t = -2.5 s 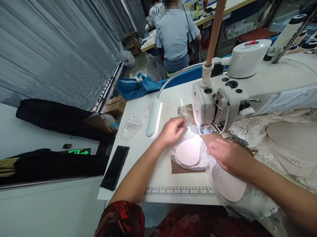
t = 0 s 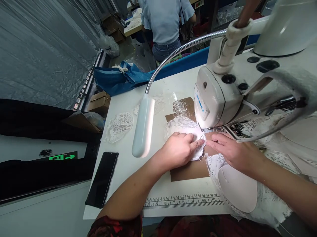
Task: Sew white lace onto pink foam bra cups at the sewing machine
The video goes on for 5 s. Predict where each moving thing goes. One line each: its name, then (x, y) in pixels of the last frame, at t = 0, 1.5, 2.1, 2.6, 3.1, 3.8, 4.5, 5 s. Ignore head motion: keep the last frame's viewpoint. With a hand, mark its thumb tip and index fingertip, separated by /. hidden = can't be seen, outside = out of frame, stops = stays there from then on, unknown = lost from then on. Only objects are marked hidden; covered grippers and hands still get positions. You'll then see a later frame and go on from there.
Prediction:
pink foam bra cup with white lace: (186, 137) (186, 134) (186, 133) (186, 132) (186, 131) (183, 128) (185, 162) (180, 169)
left hand: (197, 150)/(202, 141) (199, 150)/(204, 140) (201, 149)/(203, 139) (202, 147)/(201, 135) (201, 147)/(202, 137) (198, 140)/(197, 130) (191, 167)/(184, 142) (183, 158)/(183, 152)
right hand: (221, 145)/(205, 140) (222, 146)/(204, 139) (222, 145)/(206, 141) (222, 146)/(205, 140) (222, 148)/(206, 144) (226, 139)/(219, 140) (236, 136)/(228, 137) (217, 153)/(204, 143)

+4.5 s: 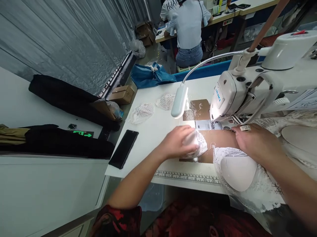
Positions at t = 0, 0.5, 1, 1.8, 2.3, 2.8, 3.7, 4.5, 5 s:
pink foam bra cup with white lace: (195, 144) (190, 147) (194, 152) (197, 153) (195, 151) (200, 154) (202, 152) (203, 151) (201, 156)
black thread snips: hidden (227, 138) (207, 137) (219, 140) (210, 137) (216, 142) (220, 158) (221, 138) (239, 149)
left hand: (200, 147)/(197, 130) (195, 138)/(194, 136) (200, 140)/(202, 139) (201, 141)/(200, 139) (199, 138)/(202, 137) (203, 141)/(205, 140) (194, 141)/(195, 147) (186, 139)/(188, 134) (199, 152)/(197, 144)
right hand: (242, 132)/(235, 134) (223, 140)/(213, 133) (206, 139)/(203, 137) (210, 141)/(210, 142) (210, 138)/(208, 138) (207, 143)/(210, 144) (212, 152)/(211, 153) (211, 137)/(211, 140) (229, 154)/(224, 138)

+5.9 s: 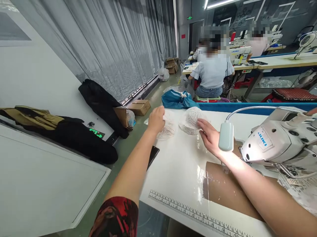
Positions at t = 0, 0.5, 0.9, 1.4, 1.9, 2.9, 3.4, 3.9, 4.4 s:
pink foam bra cup with white lace: (166, 126) (172, 131) stops
pink foam bra cup with white lace: hidden hidden hidden hidden outside (214, 198) outside (281, 209) outside
pink foam bra cup with white lace: hidden hidden outside outside outside (176, 179) (224, 191) (176, 155) (176, 155)
left hand: (162, 121)/(167, 117) (198, 147)/(195, 138) outside outside outside (175, 158)/(171, 171) (222, 198)/(222, 188) (226, 213)/(228, 180) outside
right hand: (201, 134)/(194, 125) (250, 200)/(232, 187) outside outside/(302, 226) outside (217, 172)/(215, 166) outside/(255, 236) outside outside

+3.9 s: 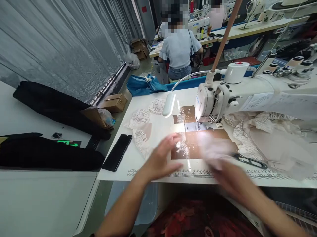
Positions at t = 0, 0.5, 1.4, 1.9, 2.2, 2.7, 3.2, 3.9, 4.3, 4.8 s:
pink foam bra cup with white lace: (215, 148) (203, 177) (205, 173) (203, 160) (202, 160) (195, 173) (194, 175) (196, 172) (196, 165) (182, 131)
left hand: (180, 163)/(180, 141) (191, 187)/(204, 186) (194, 163)/(195, 170) (198, 164)/(203, 155) (204, 175)/(202, 164) (196, 182)/(195, 158) (196, 175)/(195, 167) (197, 162)/(196, 165) (200, 152)/(196, 157) (191, 133)/(191, 138)
right hand: (212, 184)/(209, 180) (210, 166)/(215, 168) (215, 158)/(211, 170) (207, 165)/(207, 170) unknown

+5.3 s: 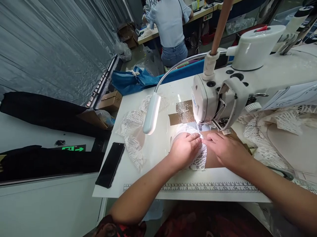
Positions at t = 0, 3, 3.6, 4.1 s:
pink foam bra cup with white lace: (190, 145) (147, 148) stops
pink foam bra cup with white lace: (135, 145) hidden (204, 189) (206, 187)
left hand: (201, 144)/(204, 141) (180, 185)/(173, 159) (176, 217)/(191, 185) (184, 206)/(184, 190)

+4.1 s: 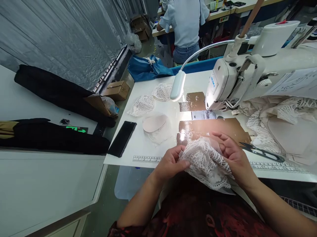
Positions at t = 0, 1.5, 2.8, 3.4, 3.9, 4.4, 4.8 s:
pink foam bra cup with white lace: (207, 163) (214, 152) (198, 164) (202, 161) (187, 119) (193, 121) (193, 117)
left hand: (192, 164)/(191, 157) (196, 177)/(193, 181) (202, 153)/(201, 155) (206, 144)/(201, 149) (195, 120)/(194, 125) (208, 126)/(208, 128) (206, 122)/(208, 119)
right hand: (210, 154)/(208, 138) (225, 139)/(223, 147) (203, 151)/(202, 151) (209, 145)/(210, 148) (225, 128)/(220, 129) (217, 130)/(209, 131) (219, 126)/(209, 121)

